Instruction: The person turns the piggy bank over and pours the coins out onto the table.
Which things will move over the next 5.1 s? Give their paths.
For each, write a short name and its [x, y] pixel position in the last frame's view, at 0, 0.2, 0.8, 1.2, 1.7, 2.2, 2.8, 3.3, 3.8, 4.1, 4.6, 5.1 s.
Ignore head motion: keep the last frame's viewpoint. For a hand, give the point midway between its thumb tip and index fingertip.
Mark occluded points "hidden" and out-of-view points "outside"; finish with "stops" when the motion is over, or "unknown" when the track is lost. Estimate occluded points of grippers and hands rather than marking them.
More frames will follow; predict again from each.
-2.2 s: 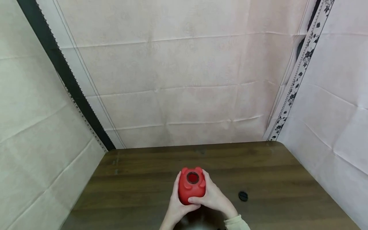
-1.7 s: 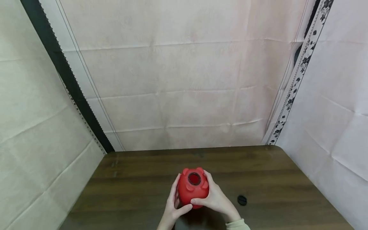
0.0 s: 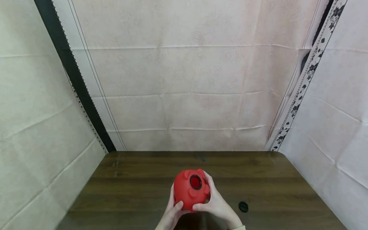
red piggy bank: [191, 189] [191, 189] [192, 190] [191, 190] [193, 186] [192, 184] [192, 182] [194, 182] [194, 182] [193, 182] stops
right hand: [195, 185] [196, 184] [195, 185] [194, 187] [200, 183] [200, 183] [199, 184] [203, 181] [204, 180] [203, 180] [201, 182] [199, 184]

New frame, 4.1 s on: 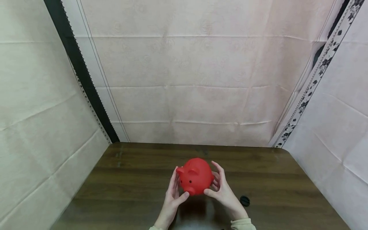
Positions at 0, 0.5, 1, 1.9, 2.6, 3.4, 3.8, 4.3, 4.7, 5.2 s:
right hand: [206, 174] [204, 177] [202, 178] [200, 180] [199, 173] [199, 177] [199, 178] [199, 179] [198, 179] [196, 174]

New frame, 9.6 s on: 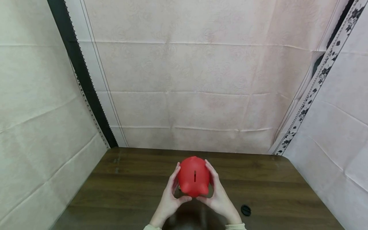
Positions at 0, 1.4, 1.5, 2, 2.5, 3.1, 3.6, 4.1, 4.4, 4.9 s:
red piggy bank: [194, 176] [192, 182] [192, 183] [194, 183] [196, 190] [195, 184] [193, 179] [194, 177] stops

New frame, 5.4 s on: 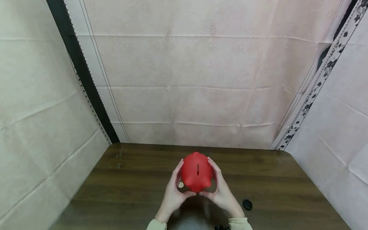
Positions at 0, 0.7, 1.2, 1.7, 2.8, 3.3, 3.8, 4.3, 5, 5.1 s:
red piggy bank: [197, 172] [196, 172] [201, 174] [201, 175] [195, 171] [196, 170] [196, 170] [198, 169] [204, 173] [203, 176]
silver coin: hidden hidden [197, 212] hidden hidden hidden [175, 216] stops
right hand: [202, 177] [203, 174] [209, 171] [208, 173] [200, 176] [202, 175] [202, 176] [203, 173] [212, 171] [213, 172]

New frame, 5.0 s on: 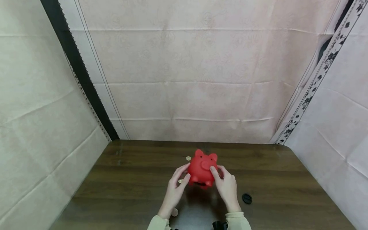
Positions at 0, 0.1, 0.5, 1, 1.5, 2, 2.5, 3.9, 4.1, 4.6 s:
right hand: [211, 167] [212, 168] [212, 168] [207, 166] [201, 169] [204, 171] [203, 172] [210, 165] [210, 166] [203, 168]

